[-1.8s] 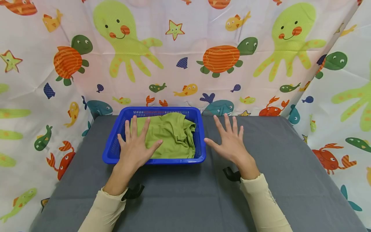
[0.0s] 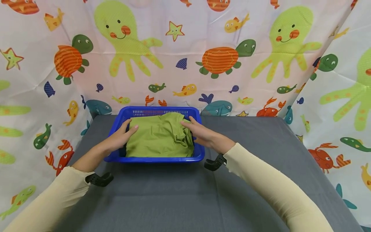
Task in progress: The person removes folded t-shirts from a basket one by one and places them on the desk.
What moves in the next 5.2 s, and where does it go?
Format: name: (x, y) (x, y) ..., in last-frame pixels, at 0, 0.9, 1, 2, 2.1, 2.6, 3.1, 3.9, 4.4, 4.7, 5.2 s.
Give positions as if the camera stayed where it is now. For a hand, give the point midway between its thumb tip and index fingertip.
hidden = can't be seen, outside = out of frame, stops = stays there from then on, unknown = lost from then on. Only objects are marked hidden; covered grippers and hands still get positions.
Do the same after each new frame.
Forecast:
light green folded t-shirt: (160, 136) (159, 136) (159, 136) (159, 137) (159, 136) (158, 137) (157, 132) (166, 125) (173, 122) (179, 121) (191, 121)
left hand: (138, 121) (141, 125) (143, 127) (148, 130) (148, 130) (145, 128) (140, 122) (145, 117) (152, 114) (156, 113) (169, 112)
right hand: (187, 119) (182, 121) (180, 121) (171, 126) (172, 126) (174, 125) (176, 119) (188, 111) (196, 106) (200, 106) (213, 106)

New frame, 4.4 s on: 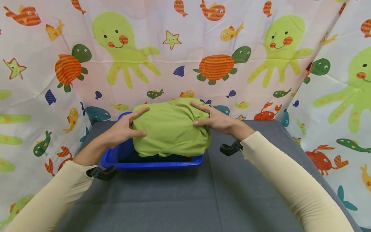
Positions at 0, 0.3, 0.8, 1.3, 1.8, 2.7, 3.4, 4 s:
light green folded t-shirt: (171, 128) (176, 128) (188, 127) (201, 125) (214, 122) (230, 120) (231, 131) (228, 133)
left hand: (150, 120) (155, 120) (167, 119) (181, 116) (195, 114) (211, 113) (213, 122) (211, 123)
right hand: (193, 112) (197, 112) (209, 112) (221, 111) (233, 110) (245, 108) (245, 121) (241, 122)

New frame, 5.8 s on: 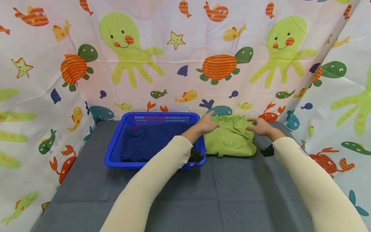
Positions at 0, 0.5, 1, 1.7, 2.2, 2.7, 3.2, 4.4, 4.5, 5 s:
left hand: (218, 117) (212, 121) (192, 120) (167, 128) (150, 134) (141, 138) (140, 134) (140, 130) (139, 130) (146, 134)
right hand: (247, 124) (236, 122) (219, 121) (198, 128) (188, 133) (183, 132) (183, 134) (176, 135) stops

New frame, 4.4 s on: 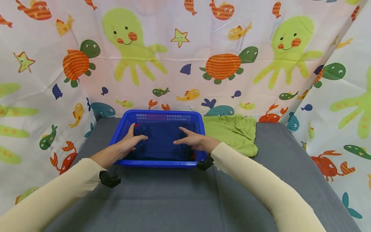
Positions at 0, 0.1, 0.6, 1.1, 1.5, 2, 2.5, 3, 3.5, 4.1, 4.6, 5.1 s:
navy blue folded t-shirt: (160, 142) (159, 142) (159, 143) (159, 140) (158, 141) (159, 145) (160, 145) (159, 145) (159, 144) (158, 145) (160, 142) (164, 135)
left hand: (142, 129) (141, 128) (147, 132) (144, 131) (147, 133) (147, 134) (150, 141) (149, 139) (148, 137) (148, 136) (146, 129) (146, 124)

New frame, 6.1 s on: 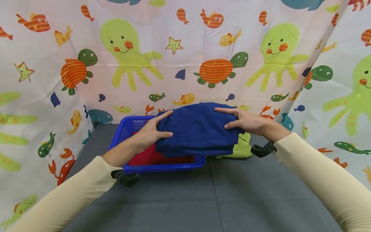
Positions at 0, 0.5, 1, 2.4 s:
navy blue folded t-shirt: (199, 130) (220, 130) (237, 135) (270, 143)
left hand: (175, 122) (197, 122) (214, 128) (249, 139)
right hand: (220, 118) (239, 120) (256, 125) (284, 132)

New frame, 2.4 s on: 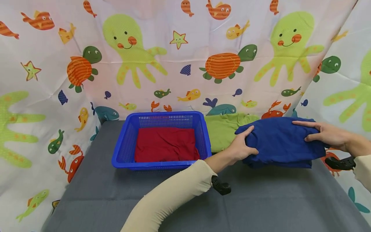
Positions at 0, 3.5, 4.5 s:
navy blue folded t-shirt: (280, 142) (280, 159) (280, 161)
left hand: (257, 138) (248, 146) (229, 141)
right hand: (296, 130) (292, 144) (256, 145)

